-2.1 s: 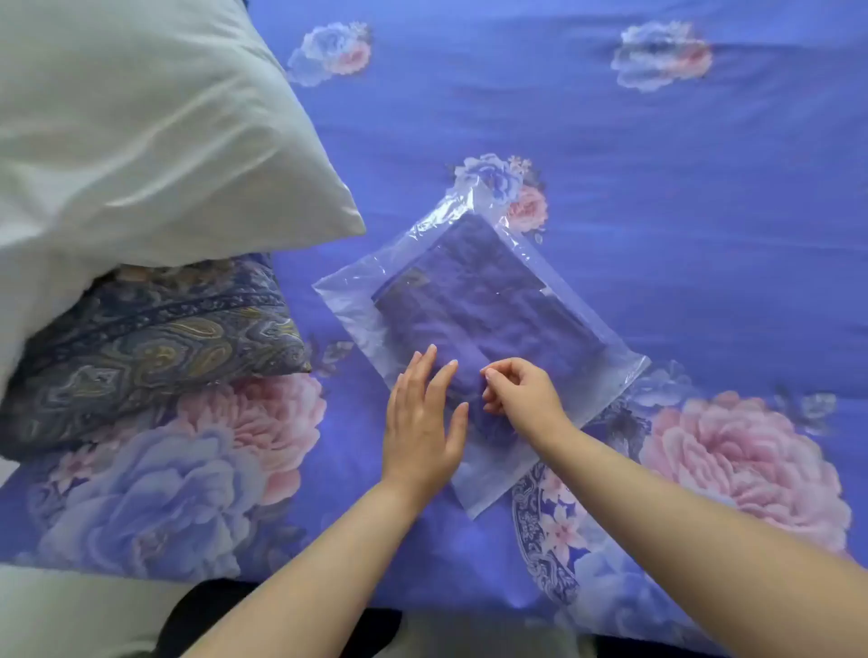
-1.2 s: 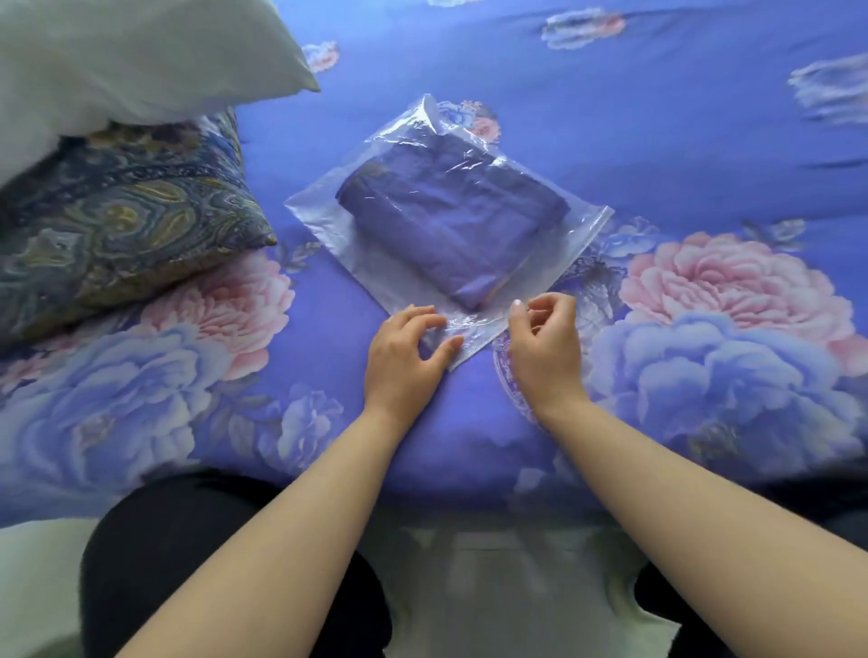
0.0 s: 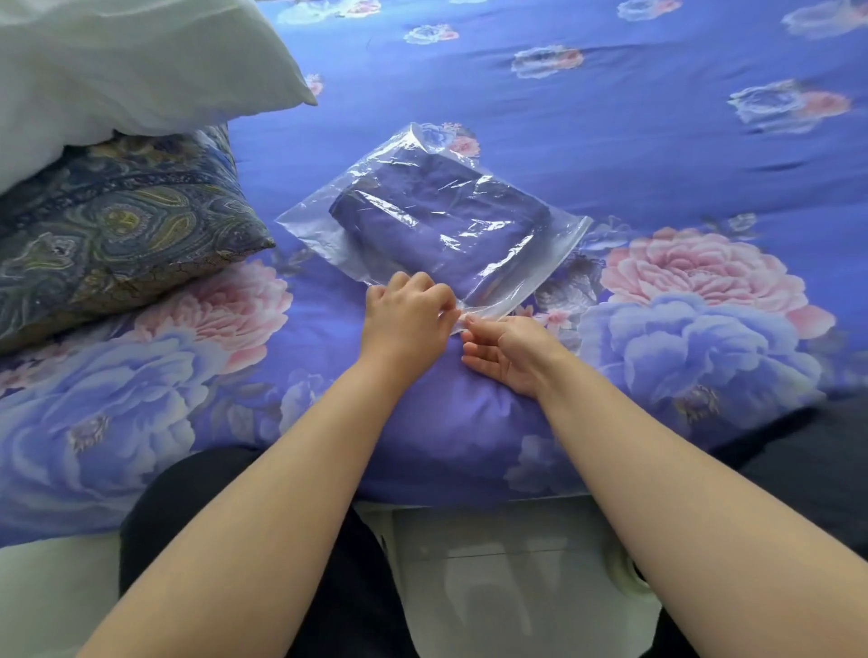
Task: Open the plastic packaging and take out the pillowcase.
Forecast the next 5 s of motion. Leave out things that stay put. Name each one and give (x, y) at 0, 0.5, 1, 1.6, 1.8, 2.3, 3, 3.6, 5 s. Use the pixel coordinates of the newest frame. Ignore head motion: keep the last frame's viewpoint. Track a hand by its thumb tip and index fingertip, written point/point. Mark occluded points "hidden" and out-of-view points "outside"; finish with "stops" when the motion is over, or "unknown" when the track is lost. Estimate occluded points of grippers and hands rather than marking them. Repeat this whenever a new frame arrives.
clear plastic bag: (437, 228) (436, 237) (435, 243) (435, 241) (434, 241) (436, 239) (433, 226) (432, 227) (437, 266)
purple floral pillowcase: (439, 220) (439, 220) (439, 220) (439, 220) (439, 220) (439, 220) (439, 220) (439, 220) (587, 310)
left hand: (452, 305)/(445, 307) (444, 299)/(445, 305) (464, 335)/(453, 340) (451, 332)/(444, 336) (432, 308)/(429, 318) (430, 273)/(421, 301) (431, 232)/(431, 247) (459, 258)/(459, 273) (415, 298)/(400, 280)
right hand: (461, 319)/(459, 326) (466, 322)/(471, 336) (458, 334)/(457, 344) (458, 335)/(457, 352) (463, 341)/(461, 360) (497, 339)/(499, 349) (493, 352)/(491, 362) (499, 261)/(510, 302) (647, 316)/(640, 290)

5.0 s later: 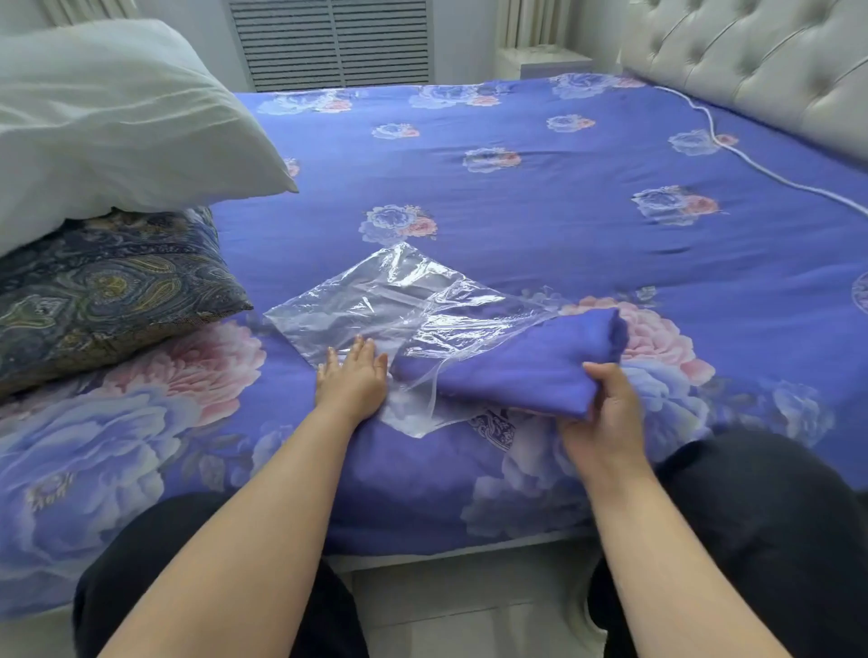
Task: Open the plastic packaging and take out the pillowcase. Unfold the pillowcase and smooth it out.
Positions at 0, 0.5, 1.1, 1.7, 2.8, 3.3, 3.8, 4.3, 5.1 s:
clear plastic bag: (400, 326) (358, 311) (380, 335) (423, 348) (656, 276) stops
purple floral pillowcase: (529, 364) (451, 295) (372, 312) (404, 312) (426, 295) (411, 318) (403, 310) (388, 327) (323, 335)
folded purple floral pillowcase: hidden hidden (415, 378) (433, 397) (677, 254) stops
left hand: (381, 354)/(367, 338) (363, 312)/(375, 314) (367, 347)/(324, 334) (363, 319)/(360, 321) (371, 283)/(368, 258) (449, 404)/(444, 375) (425, 405)/(420, 399) (348, 296)/(374, 294) (201, 225)/(227, 261)
right hand: (569, 366)/(561, 346) (420, 178)/(436, 173) (430, 304)/(468, 280) (458, 291)/(459, 331) (485, 355)/(482, 349) (459, 350)/(464, 363) (443, 396)/(437, 359) (409, 347)/(414, 356) (432, 271)/(444, 290)

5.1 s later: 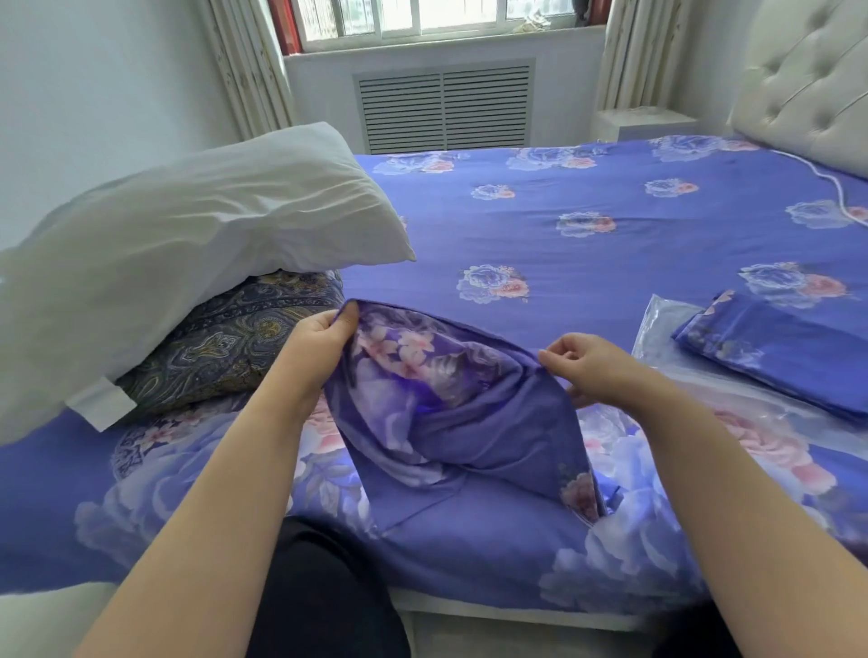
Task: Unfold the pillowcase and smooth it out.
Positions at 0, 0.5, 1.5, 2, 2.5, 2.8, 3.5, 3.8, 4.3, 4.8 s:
purple floral pillowcase: (454, 414) (444, 420) (464, 339) (439, 337) (459, 306) (437, 361) (463, 438) (465, 417) (473, 449) (480, 445)
left hand: (356, 303)/(371, 332) (331, 310)/(352, 318) (231, 284)/(251, 268) (72, 203)/(100, 172) outside outside (357, 326)/(317, 288) (380, 297)/(349, 259) (400, 349)/(383, 318) (445, 400)/(437, 366)
right hand: (533, 352)/(542, 369) (511, 422)/(514, 429) (664, 155)/(647, 167) (719, 166)/(702, 160) outside outside (536, 310)/(597, 261) (529, 294)/(576, 245) (495, 326)/(507, 299) (508, 393)/(541, 385)

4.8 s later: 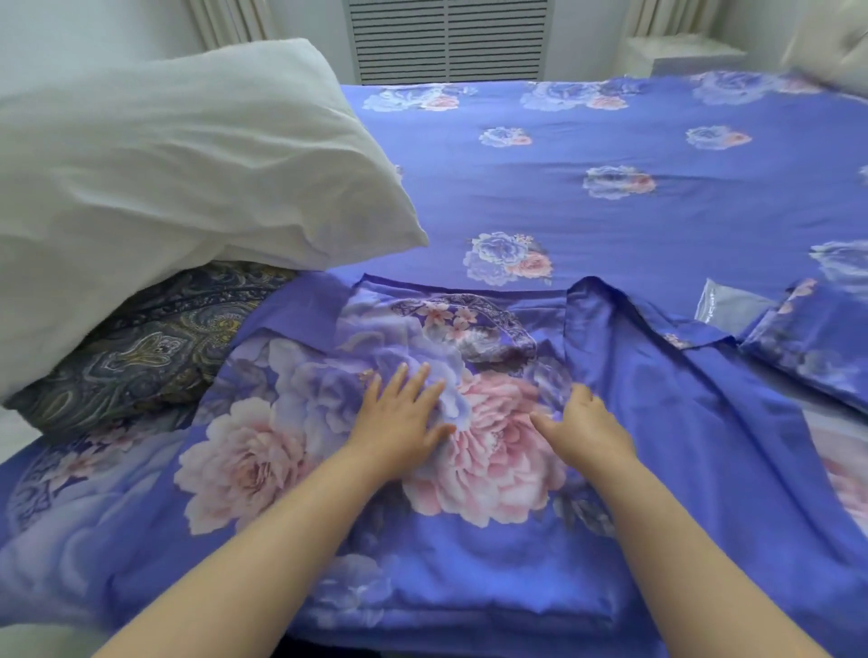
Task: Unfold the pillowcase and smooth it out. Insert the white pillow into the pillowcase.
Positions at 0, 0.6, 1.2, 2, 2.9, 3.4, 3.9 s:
purple floral pillowcase: (488, 454) (485, 454) (464, 451) (414, 455) stops
white pillow: (183, 183) (183, 183) (78, 216) (108, 245) outside outside (848, 460)
left hand: (452, 423)/(441, 375) (410, 399)/(402, 387) (236, 254)/(169, 171) (148, 368)/(74, 232) (720, 423)/(749, 422) (677, 619)/(624, 465) (584, 493)/(599, 343)
right hand: (533, 415)/(574, 402) (419, 451)/(410, 413) (416, 389)/(415, 395) (234, 257)/(229, 227) outside (653, 501)/(647, 396) (640, 502)/(594, 442)

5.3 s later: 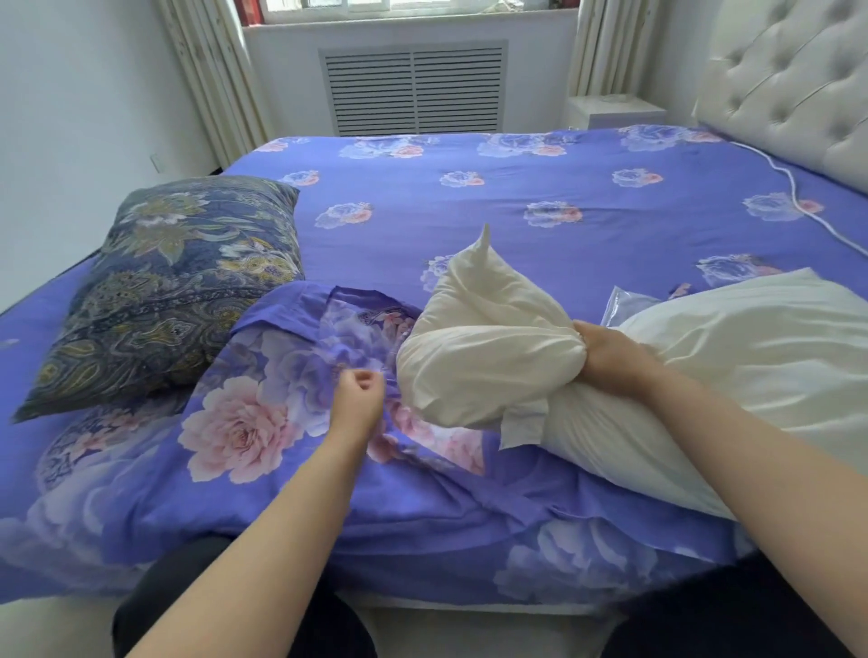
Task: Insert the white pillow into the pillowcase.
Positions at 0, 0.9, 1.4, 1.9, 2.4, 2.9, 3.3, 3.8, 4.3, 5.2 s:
purple floral pillowcase: (366, 441) (340, 438) (353, 422) (414, 381) (393, 387) (382, 392) (399, 400) (398, 405) (396, 410) (418, 402)
white pillow: (658, 373) (673, 383) (715, 397) (794, 398) (741, 407) (721, 429) (728, 425) (661, 418) stops
left hand: (378, 376)/(374, 382) (422, 357)/(410, 371) (389, 314)/(391, 303) (600, 292)/(605, 302) (521, 410)/(470, 379) (479, 443)/(451, 447) (568, 420)/(551, 447) (491, 425)/(463, 382) (477, 414)/(466, 431) (441, 452)/(426, 431)
right hand: (549, 355)/(548, 344) (564, 366)/(564, 349) (573, 439)/(564, 421) (525, 389)/(521, 365) (505, 399)/(529, 329) (521, 445)/(528, 393) (543, 404)/(529, 401) (488, 350)/(509, 377) (469, 275)/(479, 295) (516, 419)/(554, 413)

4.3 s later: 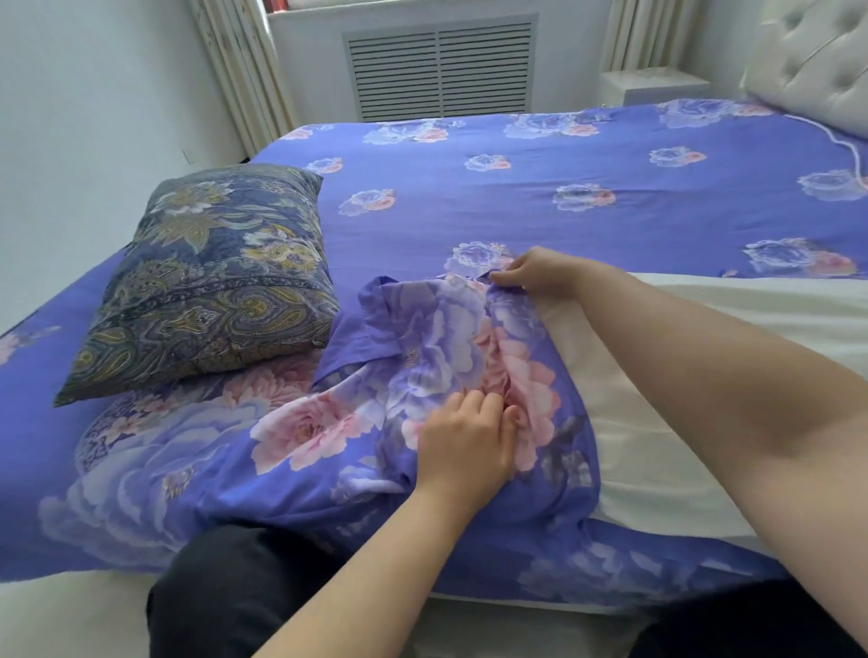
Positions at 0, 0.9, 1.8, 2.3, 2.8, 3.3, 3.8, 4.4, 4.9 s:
purple floral pillowcase: (420, 400) (442, 405) (448, 394) (510, 367) (529, 323) (472, 374) (464, 378) (475, 411) (488, 420)
white pillow: (685, 400) (685, 400) (783, 434) (867, 262) outside (412, 200) (404, 201) stops
left hand: (504, 408)/(492, 424) (466, 445)/(451, 424) (463, 440)/(482, 367) (541, 385)/(548, 301) (481, 245)/(505, 237) (351, 371)/(371, 379) (363, 393)/(372, 419) (309, 467)/(326, 448) (362, 440)/(339, 406)
right hand: (496, 263)/(507, 283) (546, 414)/(587, 408) (641, 459)/(582, 487) (670, 302)/(675, 281) (548, 63)/(542, 44) (514, 273)/(530, 266) (584, 365)/(566, 408) (655, 419)/(639, 418) (604, 425)/(614, 383)

